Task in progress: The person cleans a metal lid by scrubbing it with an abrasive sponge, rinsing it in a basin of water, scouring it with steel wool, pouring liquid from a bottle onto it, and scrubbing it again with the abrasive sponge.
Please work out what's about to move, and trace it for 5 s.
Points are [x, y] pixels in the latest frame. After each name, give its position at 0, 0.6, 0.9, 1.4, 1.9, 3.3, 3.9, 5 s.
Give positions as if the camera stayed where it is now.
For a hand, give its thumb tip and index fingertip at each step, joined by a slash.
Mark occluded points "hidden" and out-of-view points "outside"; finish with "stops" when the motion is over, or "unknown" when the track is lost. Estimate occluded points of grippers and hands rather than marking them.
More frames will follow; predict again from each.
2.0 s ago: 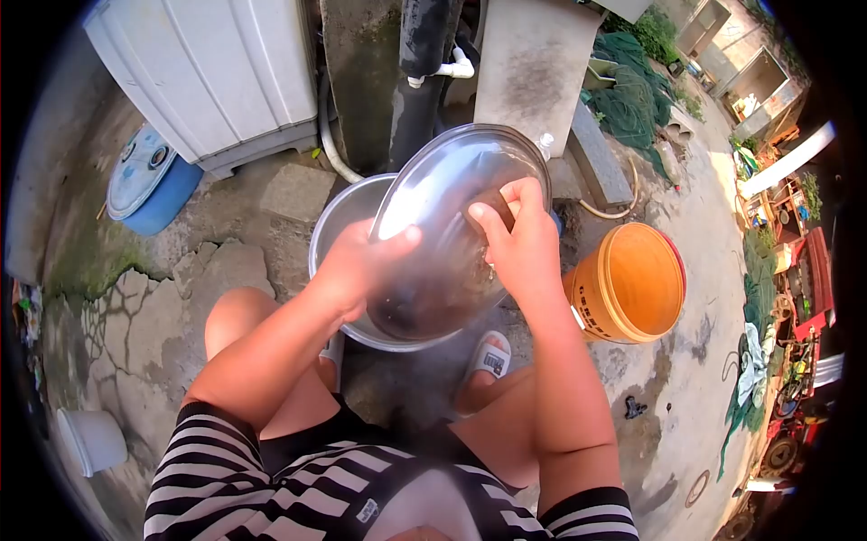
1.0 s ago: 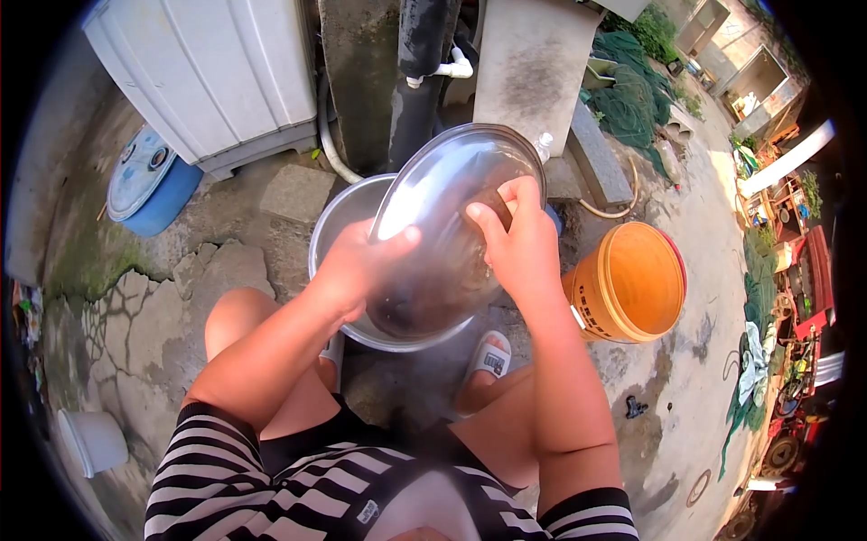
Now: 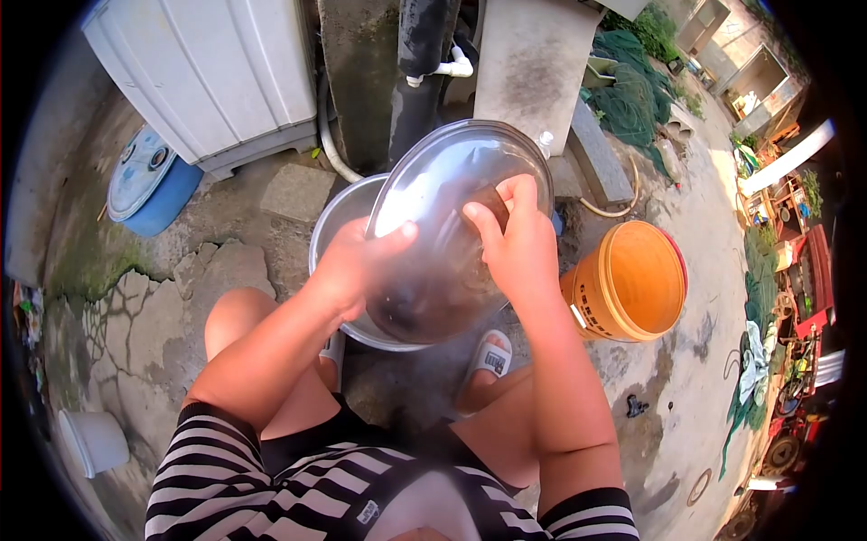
brown abrasive sponge with blue handle: [489, 207] [475, 220] [480, 214] [494, 204] stops

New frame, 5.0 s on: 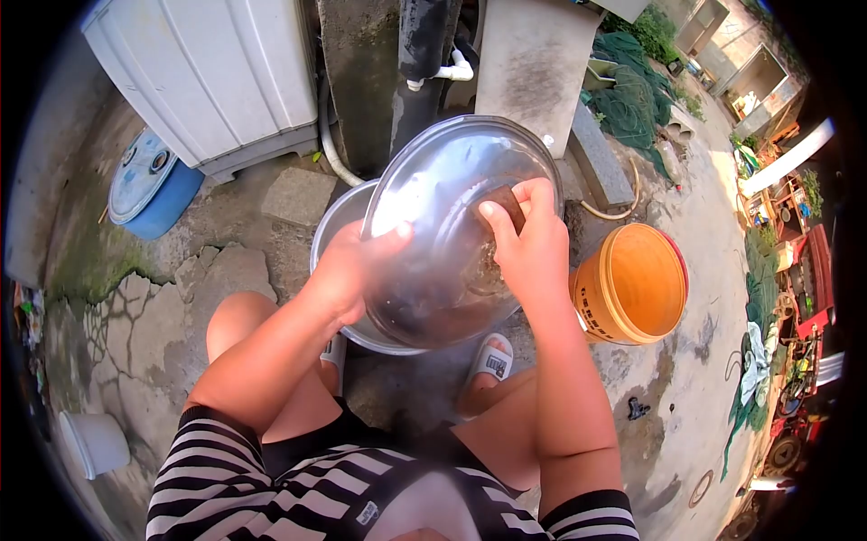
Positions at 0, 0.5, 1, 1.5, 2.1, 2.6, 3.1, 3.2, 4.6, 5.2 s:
left hand: [406, 221]/[420, 224] [407, 223]/[418, 223] [406, 223]/[419, 224] [406, 225]/[419, 226] [410, 222]/[422, 216] [406, 220]/[421, 219] [406, 221]/[420, 220] [405, 221]/[419, 220] [419, 229]/[429, 229] [420, 234]/[428, 229]

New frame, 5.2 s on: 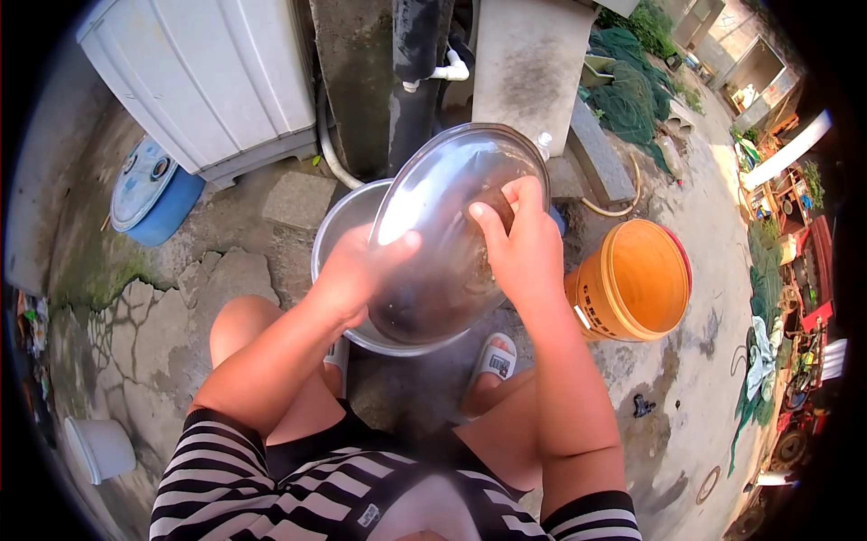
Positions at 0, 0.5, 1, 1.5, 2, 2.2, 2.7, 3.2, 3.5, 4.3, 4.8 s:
left hand: [416, 235]/[424, 230] [416, 237]/[425, 231] [416, 236]/[423, 230] [415, 234]/[420, 229] [400, 220]/[412, 220] [402, 222]/[416, 222] stops

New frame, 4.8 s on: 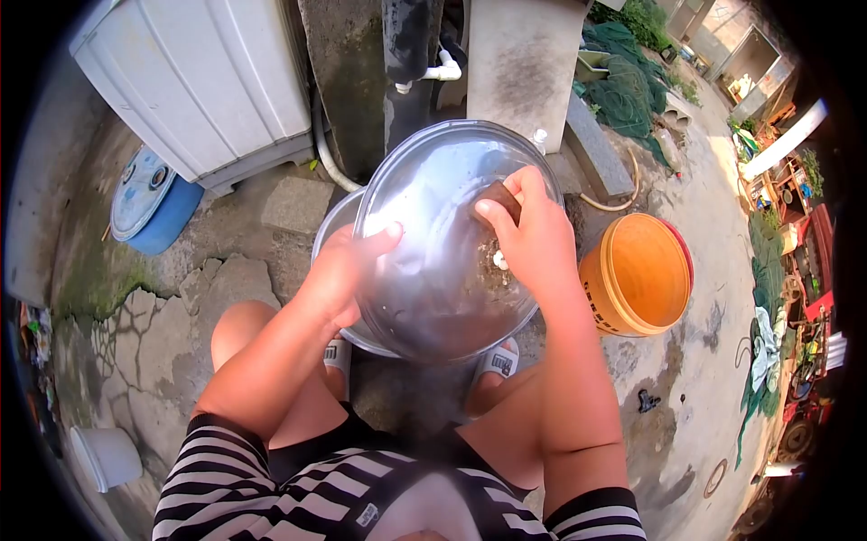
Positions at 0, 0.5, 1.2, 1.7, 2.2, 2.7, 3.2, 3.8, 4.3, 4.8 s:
round metal lid: [458, 241] [457, 240] [458, 232] [421, 220] [331, 250] [355, 244] [358, 265] [369, 262] [367, 247] [373, 267]
brown abrasive sponge with blue handle: [497, 203] [489, 211] [508, 200] [547, 205] [481, 269] [438, 299] [451, 250] [431, 260] stops
left hand: [400, 225]/[414, 223] [398, 226]/[410, 226] [390, 223]/[400, 218] [344, 206]/[359, 206] [293, 234]/[305, 234] [345, 270]/[345, 274] [345, 303]/[342, 303] [367, 296]/[361, 285] [363, 294]/[359, 287] [343, 291]/[359, 294]
right hand: [481, 205]/[512, 191] [475, 213]/[505, 197] [494, 198]/[519, 191] [547, 206]/[550, 197] [483, 275]/[486, 252] [432, 291]/[435, 287] [435, 274]/[431, 264] [374, 227]/[371, 215] [429, 302]/[431, 290] [414, 276]/[415, 258]

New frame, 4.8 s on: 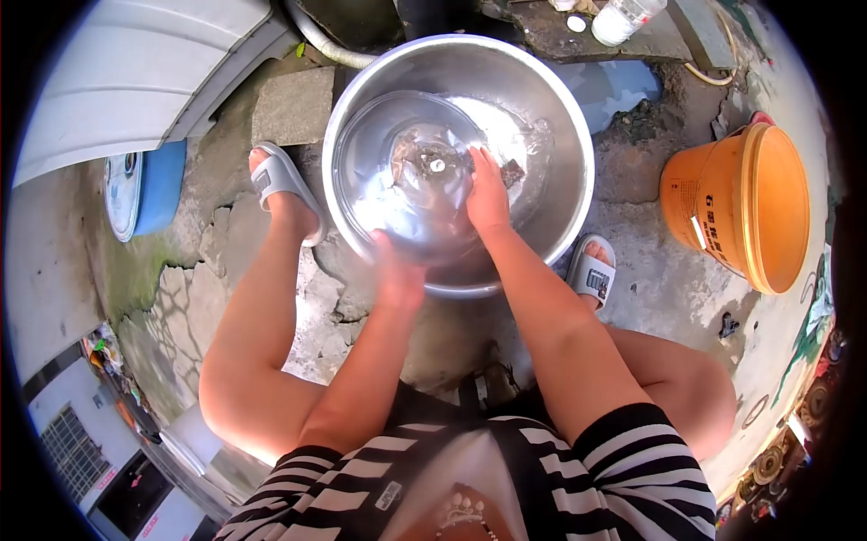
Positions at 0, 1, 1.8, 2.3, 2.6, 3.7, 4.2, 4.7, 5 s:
round metal lid: [413, 179] [417, 179] [411, 179] [428, 204] [434, 270] [540, 281] [491, 197] [530, 147] [576, 145]
gray steel wool scourer: hidden hidden [483, 189] [366, 159] [497, 89] [732, 89] [728, 107] [783, 157] [776, 165]
left hand: [375, 229]/[401, 220] [347, 226]/[372, 212] [354, 213]/[361, 207] [371, 243]/[379, 230] [342, 315]/[350, 291] [212, 224]/[263, 167] [161, 223]/[198, 177] [179, 181]/[215, 128] [228, 137]/[278, 114]
right hand: [476, 177]/[475, 150] [470, 186]/[464, 163] [488, 198]/[488, 180] [408, 161]/[375, 137] [508, 101]/[489, 78] [761, 148]/[779, 101] [772, 86]/[753, 54] unknown

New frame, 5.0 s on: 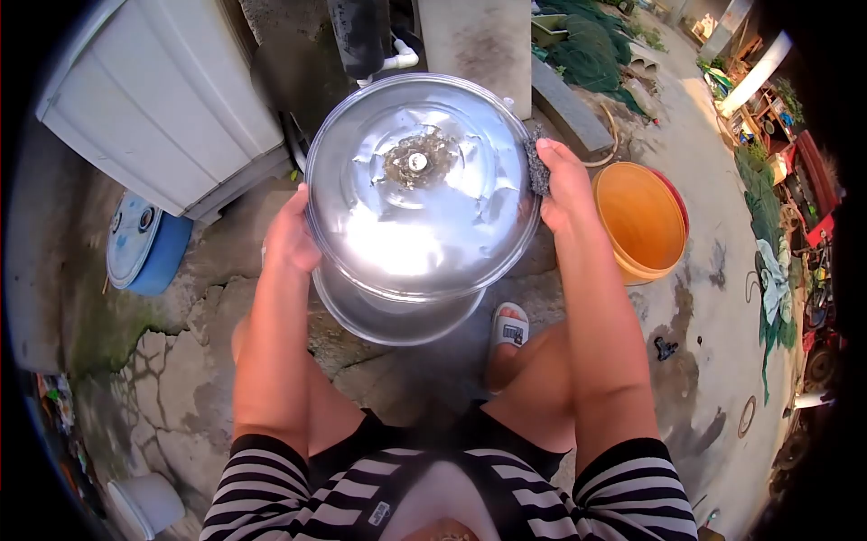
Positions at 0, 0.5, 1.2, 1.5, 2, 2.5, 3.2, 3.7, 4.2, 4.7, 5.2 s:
round metal lid: [423, 185] [423, 147] [418, 129] [419, 129] [394, 143] [382, 148] [356, 146] [406, 178] [373, 207] [369, 195] [368, 199]
gray steel wool scourer: [536, 166] [537, 174] [535, 176] [534, 177] [502, 197] [504, 183] [481, 165] [434, 206] [388, 249] [357, 239] [351, 251]
clear plastic bottle: [487, 111] [487, 111] [487, 111] [487, 111] [487, 111] [487, 111] [487, 111] [487, 111] [487, 111] [439, 96] [207, 155]
left hand: [306, 185]/[326, 182] [337, 196]/[363, 180] [340, 191]/[355, 177] [338, 189]/[354, 177] [349, 194]/[367, 182] [321, 185]/[346, 177] [352, 200]/[356, 178] [378, 207]/[388, 201] [350, 219]/[357, 218] [335, 215]/[348, 211] [332, 224]/[345, 222]
right hand: [541, 139]/[533, 139] [548, 156]/[542, 150] [547, 153]/[543, 148] [547, 154]/[541, 150] [513, 175]/[510, 167] [505, 155]/[497, 154] [477, 161]/[479, 151] [403, 202]/[403, 188] [495, 146]/[521, 132] [485, 118]/[505, 103] [473, 169]/[440, 128]

